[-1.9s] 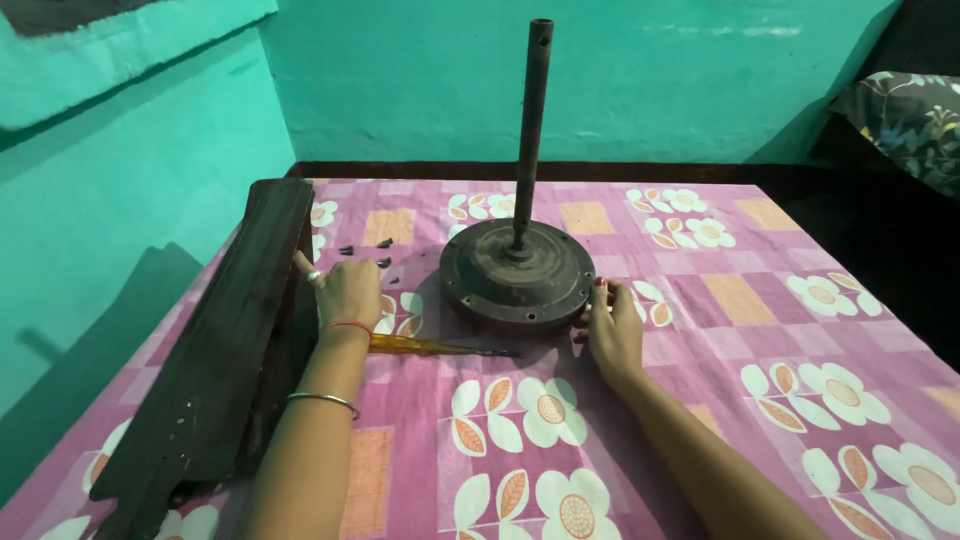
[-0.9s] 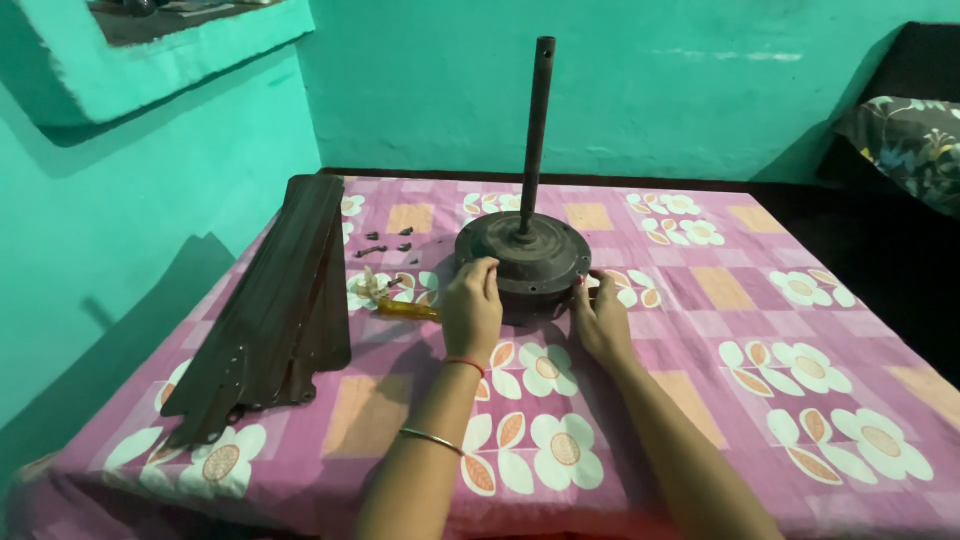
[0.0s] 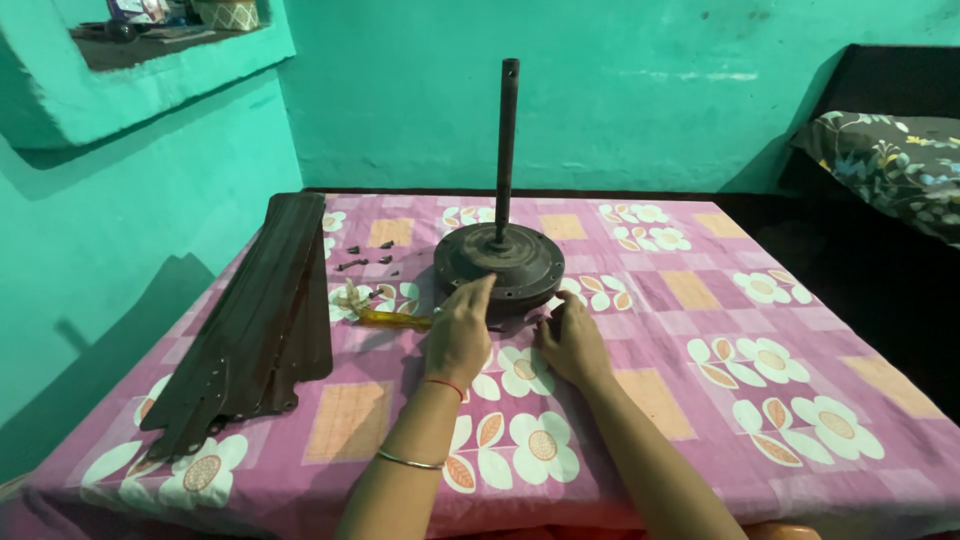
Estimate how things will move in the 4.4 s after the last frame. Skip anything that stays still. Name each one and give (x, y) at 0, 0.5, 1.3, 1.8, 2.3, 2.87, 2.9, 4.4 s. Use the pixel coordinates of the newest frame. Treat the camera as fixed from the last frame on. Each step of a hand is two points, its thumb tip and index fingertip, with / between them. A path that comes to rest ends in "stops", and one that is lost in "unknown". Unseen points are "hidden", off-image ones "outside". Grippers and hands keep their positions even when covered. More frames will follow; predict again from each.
left hand: (476, 311)/(490, 276) (468, 323)/(495, 285) (468, 334)/(502, 289) (468, 334)/(503, 289) (467, 335)/(503, 290) (469, 333)/(505, 285) (469, 333)/(505, 285) (387, 288)/(376, 287)
right hand: (540, 323)/(560, 294) (540, 324)/(558, 295) (539, 324)/(555, 298) (539, 325)/(556, 298) (539, 325)/(555, 299) (538, 325)/(554, 298) (538, 326)/(554, 298) (586, 261)/(585, 265)

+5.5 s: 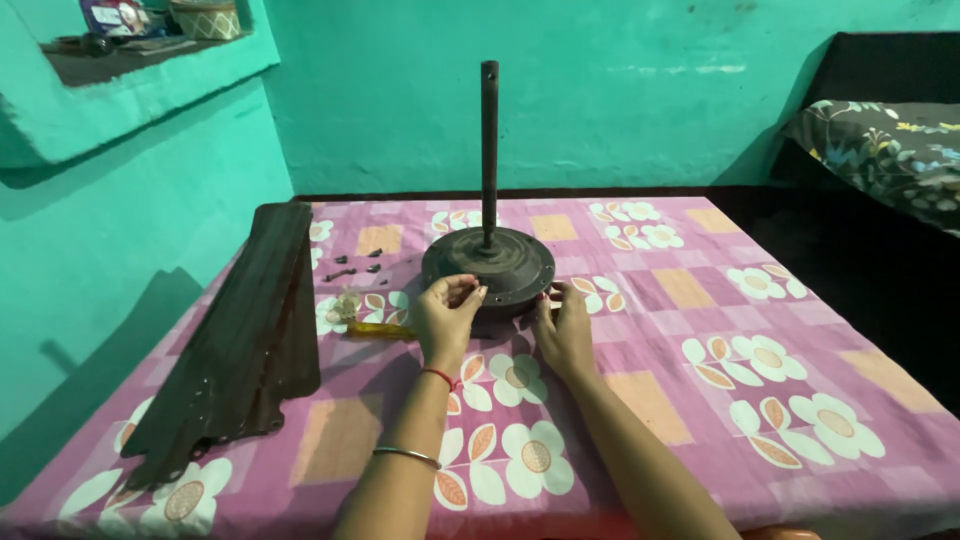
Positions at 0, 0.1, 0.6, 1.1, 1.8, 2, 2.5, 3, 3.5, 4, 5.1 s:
yellow-handled screwdriver: (405, 333) (405, 333) (405, 333) (405, 333) (405, 333) (405, 333) (405, 333) (417, 334) (417, 331) (397, 323) (409, 287)
small dark screw: (477, 283) (486, 285) (501, 283) (503, 288) (504, 293) (504, 292) (504, 294) (499, 297) (499, 297) (499, 297) hidden
left hand: (481, 286)/(475, 279) (485, 288)/(481, 281) (502, 285)/(495, 275) (504, 291)/(498, 282) (505, 297)/(500, 285) (505, 296)/(499, 286) (506, 298)/(498, 286) (391, 314)/(385, 317) (403, 316)/(383, 329) (375, 298)/(304, 291) (428, 286)/(378, 221)
right hand: (542, 295)/(553, 284) (543, 294)/(554, 282) (543, 298)/(553, 288) (540, 299)/(552, 286) (541, 300)/(552, 288) (540, 299)/(552, 287) (540, 300)/(552, 288) (538, 302)/(550, 286) (536, 309)/(546, 290) (535, 311)/(550, 287) (518, 309)/(536, 278)

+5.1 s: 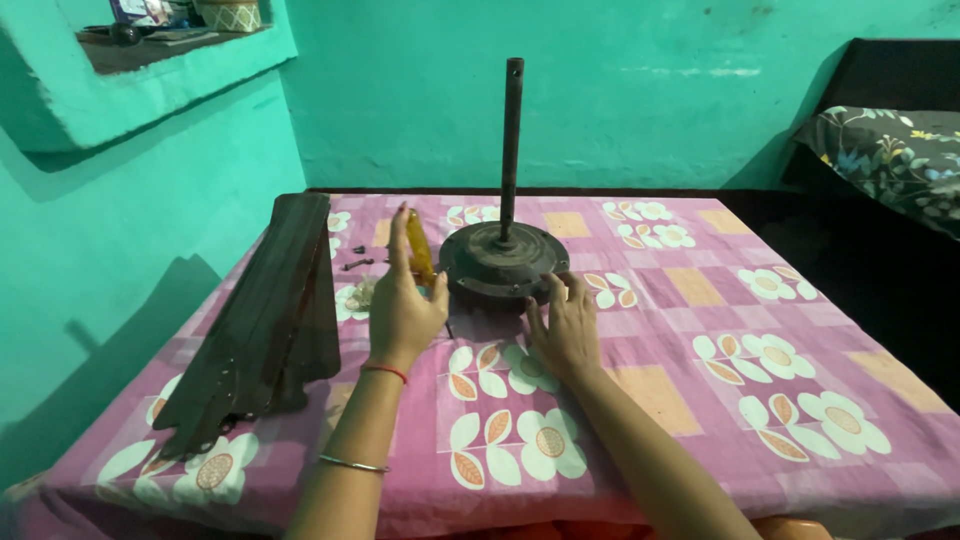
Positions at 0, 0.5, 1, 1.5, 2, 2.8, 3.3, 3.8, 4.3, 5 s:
yellow-handled screwdriver: (427, 274) (456, 256) (492, 214) (513, 212) (522, 213) (528, 211) (530, 211) (538, 209) (535, 210) (532, 202)
left hand: (443, 276)/(396, 210) (470, 266)/(437, 186) (513, 226)/(471, 146) (525, 224)/(503, 143) (529, 229)/(519, 143) (534, 228)/(530, 143) (534, 227)/(532, 144) (541, 223)/(540, 141) (544, 203)/(534, 137) (539, 199)/(525, 128)
right hand: (529, 303)/(548, 272) (539, 277)/(543, 265) (516, 294)/(520, 283) stops

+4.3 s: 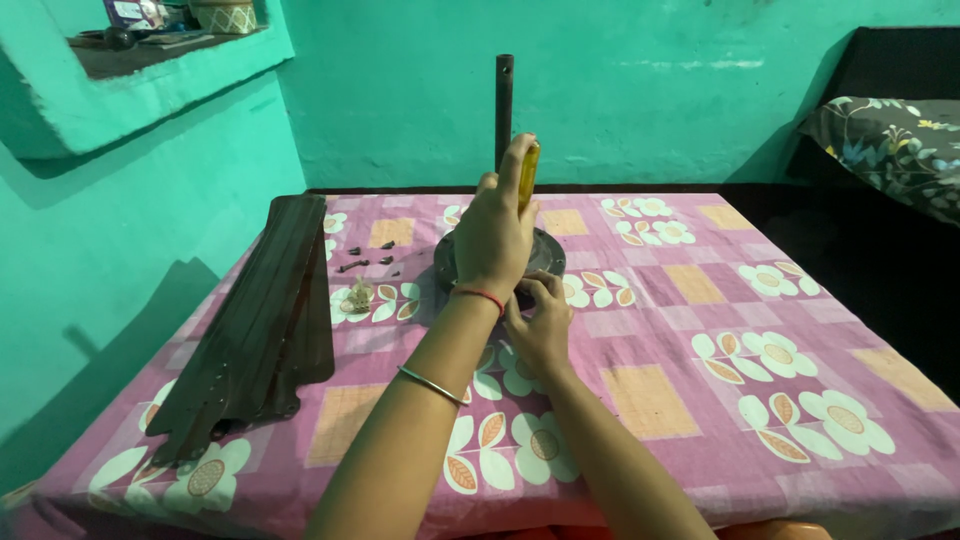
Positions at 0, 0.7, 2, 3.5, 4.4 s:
yellow-handled screwdriver: (525, 207) (523, 199) (522, 182) (532, 177) (512, 190)
left hand: (537, 200)/(524, 132) (532, 195)/(516, 123) (526, 182)/(520, 112) (537, 183)/(536, 113) (527, 179)/(520, 115)

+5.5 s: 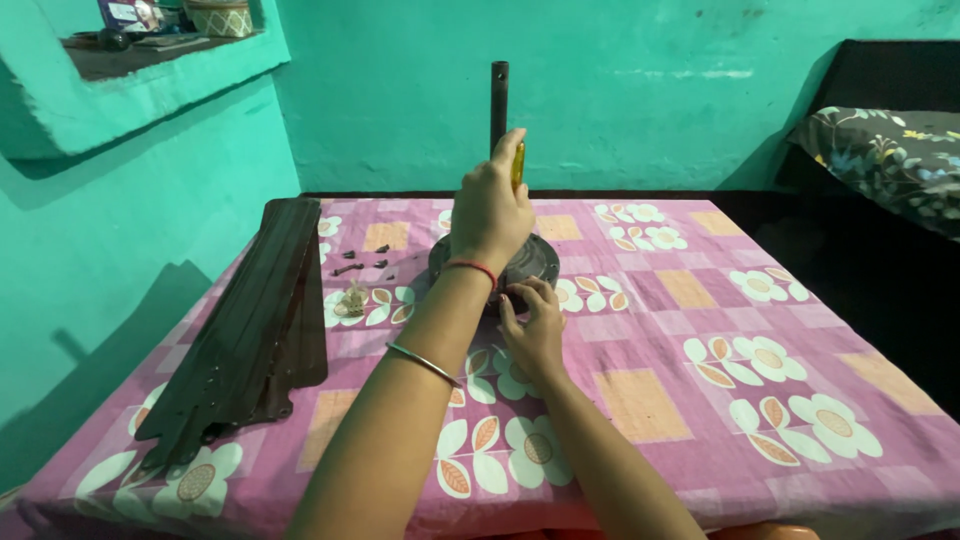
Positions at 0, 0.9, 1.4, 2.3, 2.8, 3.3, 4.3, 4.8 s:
right hand: (504, 301)/(509, 290) (504, 303)/(512, 292) (503, 303)/(509, 293) (525, 291)/(540, 290) stops

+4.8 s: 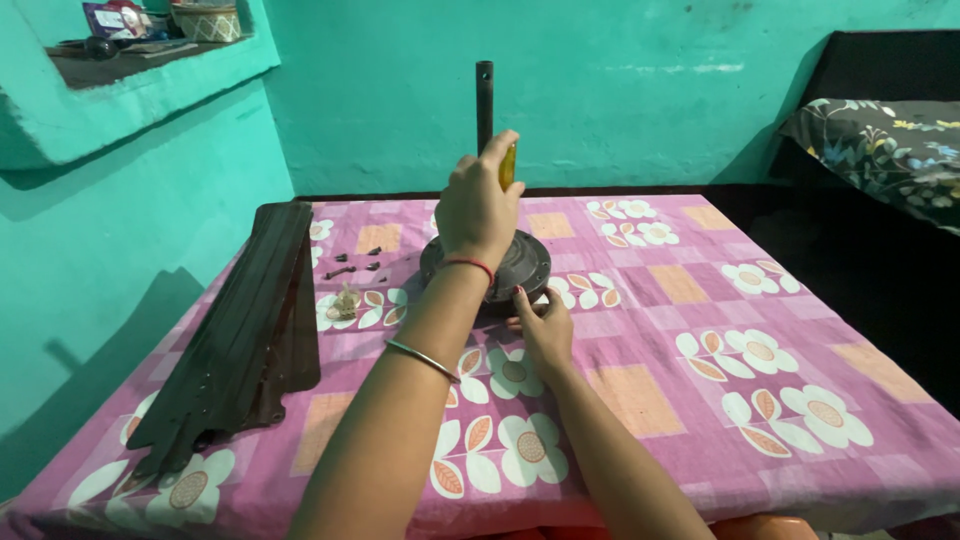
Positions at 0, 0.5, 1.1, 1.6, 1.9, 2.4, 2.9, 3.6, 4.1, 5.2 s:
right hand: (518, 291)/(528, 287) (519, 291)/(530, 287) (518, 290)/(528, 287) (520, 288)/(560, 275) (496, 299)/(499, 289) (496, 303)/(503, 292) (498, 301)/(504, 289) (497, 302)/(501, 289) (508, 302)/(509, 290) (505, 295)/(530, 286)

